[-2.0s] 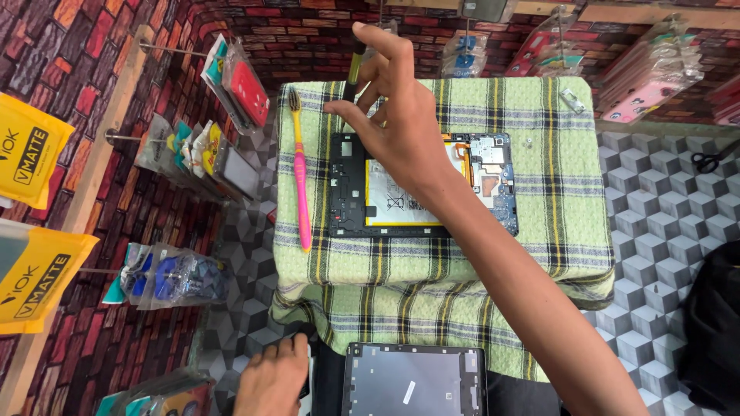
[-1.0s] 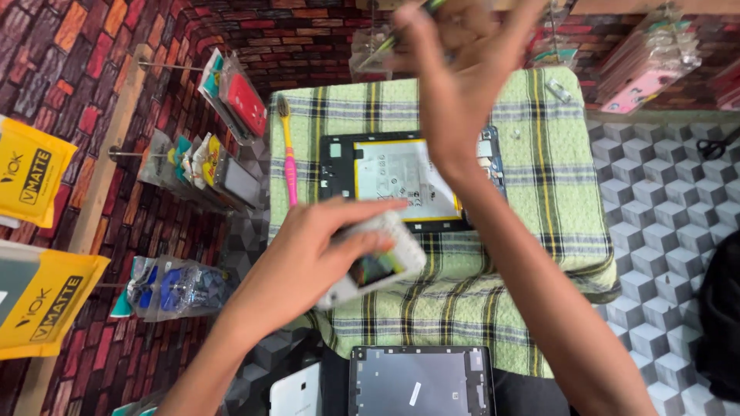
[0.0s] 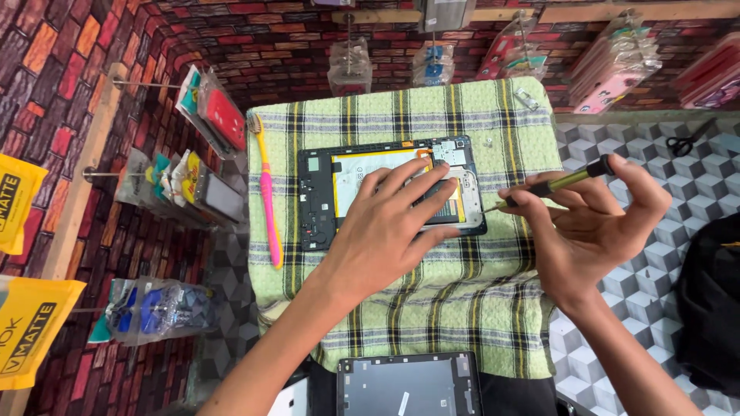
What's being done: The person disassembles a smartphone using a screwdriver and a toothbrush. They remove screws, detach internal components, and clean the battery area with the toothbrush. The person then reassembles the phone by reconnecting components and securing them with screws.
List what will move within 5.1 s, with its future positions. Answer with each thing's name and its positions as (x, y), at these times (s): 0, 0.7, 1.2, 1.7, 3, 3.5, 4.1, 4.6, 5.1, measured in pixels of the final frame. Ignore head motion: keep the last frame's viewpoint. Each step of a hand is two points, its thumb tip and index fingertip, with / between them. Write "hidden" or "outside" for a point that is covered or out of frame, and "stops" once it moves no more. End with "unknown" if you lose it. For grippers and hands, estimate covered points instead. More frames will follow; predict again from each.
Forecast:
black and green screwdriver: (557, 184) (512, 187) (505, 190) (506, 187) (513, 186) (506, 193) (511, 198) (500, 199) (514, 189)
left hand: (457, 234)/(451, 184) (450, 232)/(447, 189) (445, 232)/(458, 197) (445, 231)/(465, 211) (442, 235)/(469, 221) stops
right hand: (524, 189)/(606, 161) (511, 205)/(547, 162) (499, 207)/(541, 166) (506, 199)/(548, 153) (501, 208)/(552, 172) (503, 213)/(540, 175) (492, 212)/(554, 181) (500, 216)/(527, 184) (511, 210)/(553, 172)

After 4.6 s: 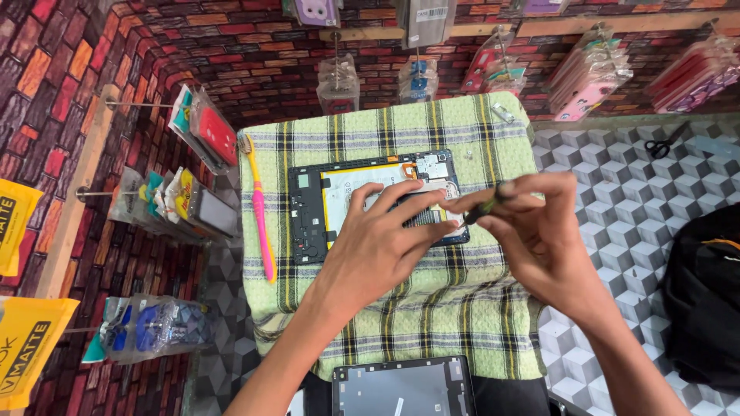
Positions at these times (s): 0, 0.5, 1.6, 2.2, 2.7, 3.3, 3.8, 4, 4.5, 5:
black and green screwdriver: (486, 206) (498, 196) (520, 174) (514, 175) (506, 180) (487, 176) (494, 169) (499, 172) (502, 171) (507, 170)
white smartphone with exposed battery: (410, 213) (410, 211) (412, 226) (413, 227) (411, 227) (404, 228) stops
left hand: (436, 245)/(456, 230) (435, 243)/(455, 228) (449, 266)/(446, 213) (447, 267)/(444, 214) (444, 269)/(444, 215) (323, 186)/(343, 154) (310, 182)/(359, 148) (314, 183)/(365, 152) (317, 180)/(370, 156) (336, 180)/(376, 156)
right hand: (486, 222)/(509, 191) (497, 216)/(533, 179) (510, 186)/(569, 151) (504, 187)/(561, 153) (490, 192)/(547, 163) (483, 188)/(520, 154) (488, 191)/(528, 149) (486, 183)/(536, 145) (488, 184)/(541, 148) (492, 180)/(546, 148)

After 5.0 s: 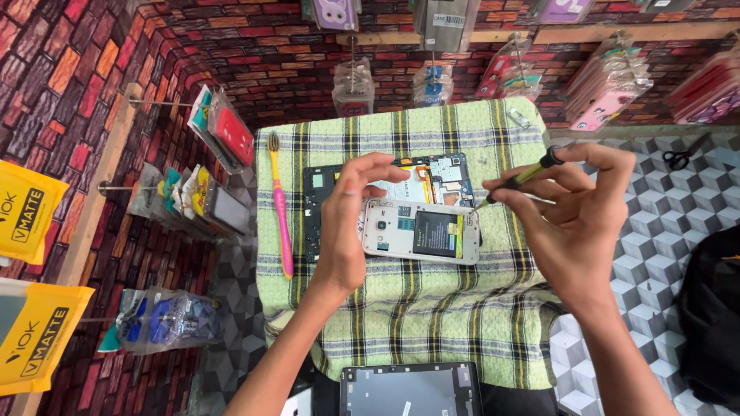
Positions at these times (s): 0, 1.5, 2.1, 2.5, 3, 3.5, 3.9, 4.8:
black and green screwdriver: (520, 177) (508, 188) (506, 187) (511, 181) (515, 184) (562, 161) (560, 153) (585, 146)
white smartphone with exposed battery: (420, 232) (422, 235) (428, 246) (428, 247) (429, 247) stops
left hand: (353, 183)/(392, 161) (449, 282)/(451, 201) (452, 285)/(453, 212) (451, 284)/(454, 215) (451, 284)/(455, 216) (455, 283)/(451, 212) (462, 258)/(444, 200) (502, 134)/(502, 132)
right hand: (505, 187)/(560, 156) (503, 201)/(543, 170) (494, 208)/(542, 161) (503, 202)/(549, 159) (505, 204)/(558, 158) (547, 167)/(618, 149) (555, 155)/(612, 142) (576, 148)/(643, 140)

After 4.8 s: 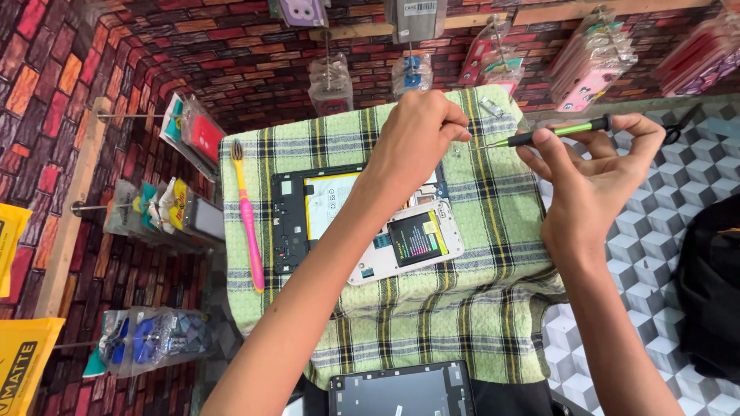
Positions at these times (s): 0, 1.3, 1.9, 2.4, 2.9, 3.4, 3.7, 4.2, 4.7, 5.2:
black and green screwdriver: (553, 133) (489, 164) (488, 166) (471, 183) (475, 176) (464, 185) (473, 181) (481, 171) (466, 187) (480, 186)
white smartphone with exposed battery: (404, 242) (401, 240) (402, 240) (400, 241) (401, 239) (399, 239) (401, 238) (399, 238) (403, 264) (408, 295)
left hand: (468, 125)/(469, 124) (413, 276)/(396, 210) (414, 276)/(396, 212) (413, 276)/(394, 212) (413, 275)/(394, 210) (412, 275)/(395, 210) (412, 274)/(395, 210) (412, 274)/(394, 209) (413, 305)/(403, 245) (412, 339)/(413, 283)
right hand: (543, 136)/(611, 122) (481, 174)/(532, 131) (484, 175)/(532, 127) (472, 204)/(495, 165) (466, 194)/(507, 146) (468, 204)/(486, 165) (472, 200)/(498, 156) (467, 191)/(508, 139) (474, 209)/(484, 149) (479, 216)/(467, 159)

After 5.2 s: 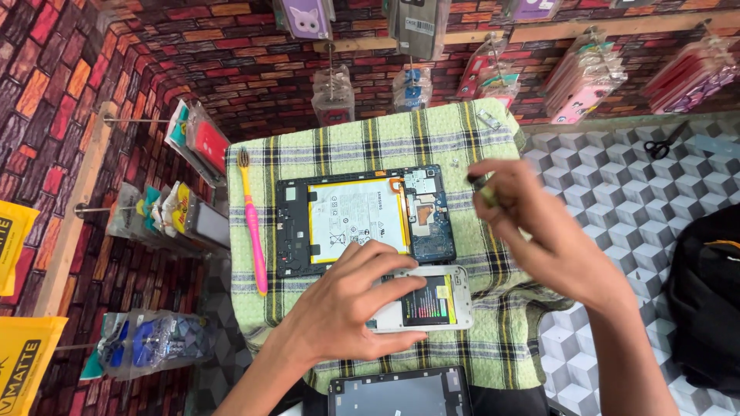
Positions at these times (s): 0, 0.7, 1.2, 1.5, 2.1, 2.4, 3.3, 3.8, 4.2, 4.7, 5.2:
black and green screwdriver: (486, 194) (473, 219) (451, 249) (448, 256) (491, 254) (502, 246) (495, 180) (508, 154) (510, 152) (497, 158) (476, 171)
white smartphone with exposed battery: (412, 299) (403, 279) (406, 288) (405, 294) (435, 287) (444, 278) (405, 216) (403, 211) (402, 214) stops
opened black tablet with yellow-edged battery: (364, 221) (364, 221) (364, 221) (364, 221) (364, 215) (363, 203) (353, 156) stops
left hand: (417, 341)/(418, 286) (415, 318)/(409, 266) (411, 328)/(405, 275) (386, 290)/(388, 236) (371, 284)/(373, 157) (355, 263)/(367, 158) (392, 229)/(397, 188) (418, 267)/(416, 225) (414, 264)/(418, 221) stops
right hand: (484, 223)/(474, 168) (450, 296)/(440, 196) (449, 320)/(434, 236) (450, 318)/(429, 240) (488, 318)/(465, 239) (492, 311)/(472, 230) (475, 197)/(472, 174) (506, 155)/(515, 124) (494, 167)/(552, 128) (477, 176)/(534, 135) (460, 183)/(497, 151)

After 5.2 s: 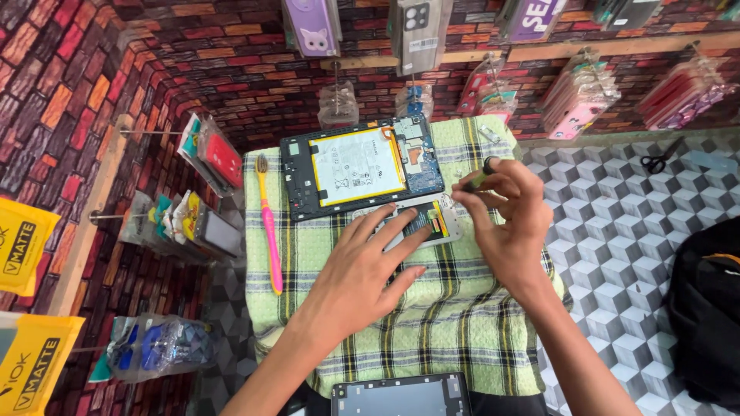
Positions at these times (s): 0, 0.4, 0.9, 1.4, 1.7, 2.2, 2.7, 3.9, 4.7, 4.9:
black and green screwdriver: (476, 180) (485, 179) (491, 171) (489, 175) (481, 178) (477, 176) (466, 182) (484, 181) (498, 184) (508, 183)
left hand: (422, 271)/(425, 228) (424, 267)/(425, 226) (422, 266)/(424, 226) (413, 255)/(418, 231) (410, 254)/(426, 233) (417, 265)/(429, 242) (416, 264)/(432, 247) (416, 263)/(430, 246) (442, 258)/(424, 209) (462, 242)/(447, 217)
right hand: (462, 192)/(496, 162) (471, 193)/(510, 155) (477, 187)/(522, 148) (477, 192)/(518, 148) (470, 194)/(505, 156) (466, 193)/(498, 147) (457, 204)/(490, 160) (467, 198)/(510, 156) (477, 203)/(534, 156) (483, 203)/(546, 155)

